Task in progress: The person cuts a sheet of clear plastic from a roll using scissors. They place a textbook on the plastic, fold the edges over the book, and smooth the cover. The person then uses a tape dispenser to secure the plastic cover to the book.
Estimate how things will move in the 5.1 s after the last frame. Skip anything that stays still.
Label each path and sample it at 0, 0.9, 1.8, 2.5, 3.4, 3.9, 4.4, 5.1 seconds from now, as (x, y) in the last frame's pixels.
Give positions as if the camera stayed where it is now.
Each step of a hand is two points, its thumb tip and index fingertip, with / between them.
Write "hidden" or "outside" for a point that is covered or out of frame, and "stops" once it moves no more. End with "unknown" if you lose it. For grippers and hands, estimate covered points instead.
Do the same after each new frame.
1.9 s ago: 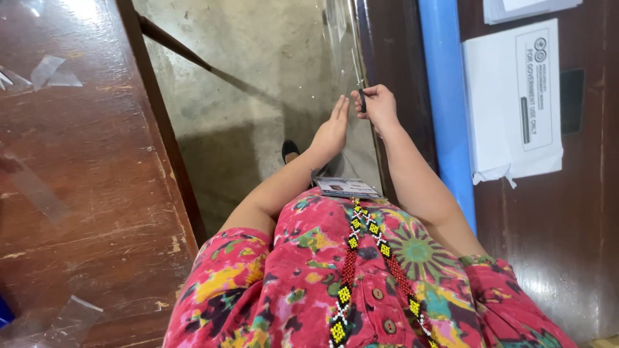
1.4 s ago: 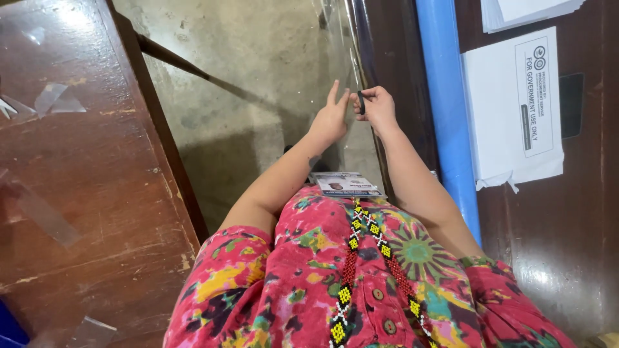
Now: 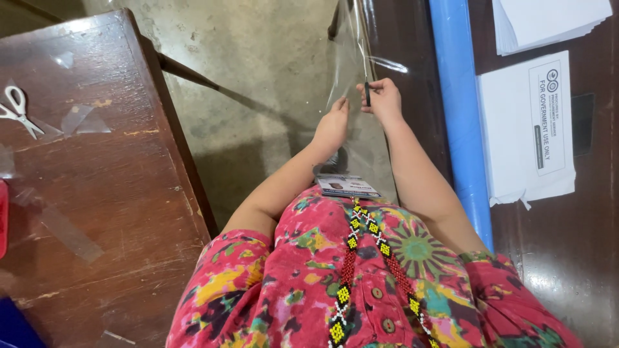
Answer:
black-handled scissors: (366, 77) (364, 7) outside (302, 38) (141, 163) (135, 165) (134, 144) (157, 224)
clear plastic sheet: (346, 72) (336, 45) (310, 30) (286, 62) (150, 189) (129, 198) (130, 230) (133, 254)
left hand: (339, 122)/(344, 99) (325, 121)/(331, 104) (297, 121)/(295, 107) (270, 73)/(259, 38) (154, 298)/(160, 334) (185, 287)/(162, 288) outside (164, 325)/(130, 343)
right hand: (366, 88)/(370, 85) (358, 10)/(369, 12) outside (297, 50)/(298, 43) (149, 185)/(116, 177) (150, 190)/(111, 182) (155, 167)/(115, 159) (167, 254)/(137, 247)

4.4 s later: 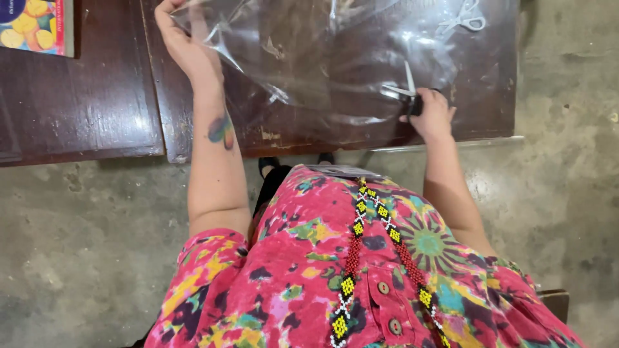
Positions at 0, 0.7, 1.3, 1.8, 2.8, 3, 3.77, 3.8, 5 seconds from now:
black-handled scissors: (411, 94) (323, 83) (366, 75) (372, 67) (92, 89) (77, 96) stops
clear plastic sheet: (334, 63) (279, 46) (290, 61) (287, 56) (181, 39) stops
Sociology textbook: (21, 17) (21, 17) (21, 17) (21, 17) (21, 17) (21, 17) outside outside outside
left hand: (197, 5)/(188, 3) (235, 80)/(229, 44) (171, 117)/(146, 129) (240, 122)/(225, 93) outside outside outside outside (52, 7)/outside
right hand: (400, 119)/(417, 89) (308, 98)/(327, 76) (349, 93)/(369, 70) (360, 80)/(381, 59) (80, 109)/(86, 81) (57, 105)/(63, 84) (75, 35)/(94, 26) (74, 38)/(92, 29) (146, 22)/(154, 13)

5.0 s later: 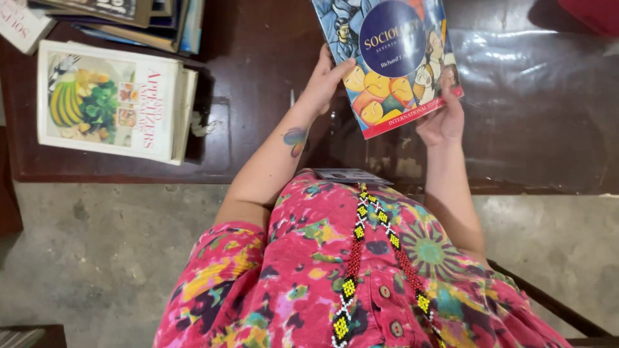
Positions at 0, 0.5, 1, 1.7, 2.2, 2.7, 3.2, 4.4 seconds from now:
clear plastic sheet: (484, 106) (556, 123) (545, 135) (549, 132) (559, 128) (553, 121) (553, 115) (553, 115)
Sociology textbook: (390, 43) (483, 93) (466, 102) (440, 90) (453, 95) (449, 93) (451, 94) (459, 84)
left hand: (351, 59)/(341, 39) (377, 136)/(352, 105) (346, 111)/(336, 115) (448, 114)/(463, 72) (489, 137)/(498, 109) (429, 149)/(432, 117) stops
right hand: (453, 83)/(439, 70) (516, 140)/(504, 129) (488, 149)/(485, 138) (462, 139)/(466, 127) (512, 133)/(477, 138) (483, 143)/(482, 139) (463, 160)/(500, 129) (473, 148)/(508, 117)

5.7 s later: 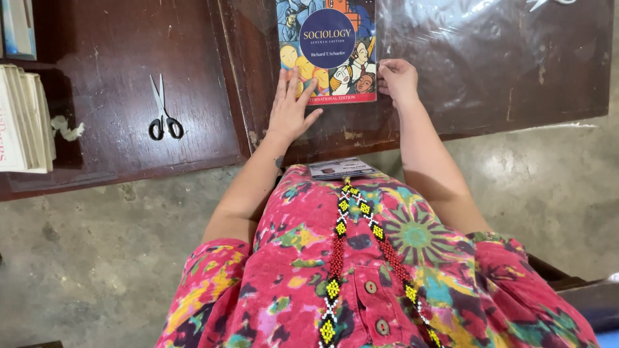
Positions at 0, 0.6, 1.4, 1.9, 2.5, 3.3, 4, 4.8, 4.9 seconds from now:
clear plastic sheet: (426, 58) (420, 64) (427, 83) (427, 46) (434, 32) (439, 48) (426, 42) stops
left hand: (319, 111)/(315, 79) (314, 112)/(316, 82) (315, 110)/(317, 84) (316, 106)/(317, 82) (346, 93)/(354, 65) (383, 42)/(387, 14) (379, 45)/(379, 25) (375, 34)/(381, 10) (374, 35)/(380, 12)
right hand: (380, 66)/(380, 63) (383, 64)/(381, 66) (380, 89)/(381, 90) (376, 76)/(380, 70) (380, 61)/(382, 53) (384, 51)/(382, 40) (418, 19)/(421, 5) outside outside

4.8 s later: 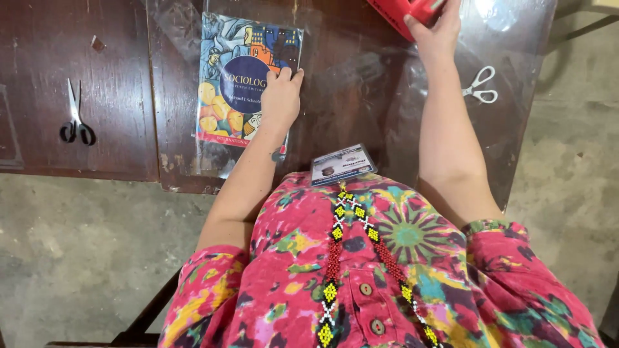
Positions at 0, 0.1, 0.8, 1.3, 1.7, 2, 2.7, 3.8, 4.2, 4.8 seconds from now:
black-handled scissors: (76, 119) (76, 119) (76, 119) (76, 119) (76, 119) (76, 119) (76, 119) (248, 156) (304, 207) (302, 194)
clear plastic sheet: (343, 102) (343, 102) (343, 102) (338, 125) (330, 132) (320, 138) (150, 258) (150, 258) (257, 295) (283, 256)
red tape dispenser: (408, 12) (407, 20) (385, 89) (380, 98) stops
left hand: (291, 90)/(300, 70) (291, 90)/(300, 70) (289, 93)/(298, 70) (296, 111)/(300, 86) (296, 120)/(301, 95) (293, 129)/(297, 101) (204, 141)/(180, 119) (245, 180)/(245, 157) (285, 200)/(287, 196) (286, 192)/(292, 176)
right hand: (410, 17)/outside (403, 17)/outside (365, 119)/(398, 111) (306, 126)/(306, 122) (306, 123)/(304, 121) (301, 132)/(314, 120) (224, 143)/(223, 117) (248, 180)/(248, 166) (301, 222)/(301, 215) (294, 208)/(298, 200)

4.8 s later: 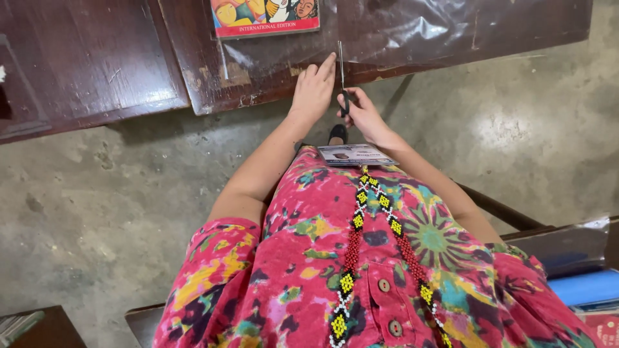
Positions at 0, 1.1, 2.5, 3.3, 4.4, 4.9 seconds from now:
black-handled scissors: (343, 87) (340, 66) outside outside outside outside
clear plastic sheet: (377, 29) outside outside outside outside outside
left hand: (326, 86)/(329, 65) (326, 88)/(328, 77) (338, 83)/(334, 81) (348, 50)/(353, 50) outside outside
right hand: (341, 97)/(341, 94) (336, 74)/(341, 72) outside outside outside outside

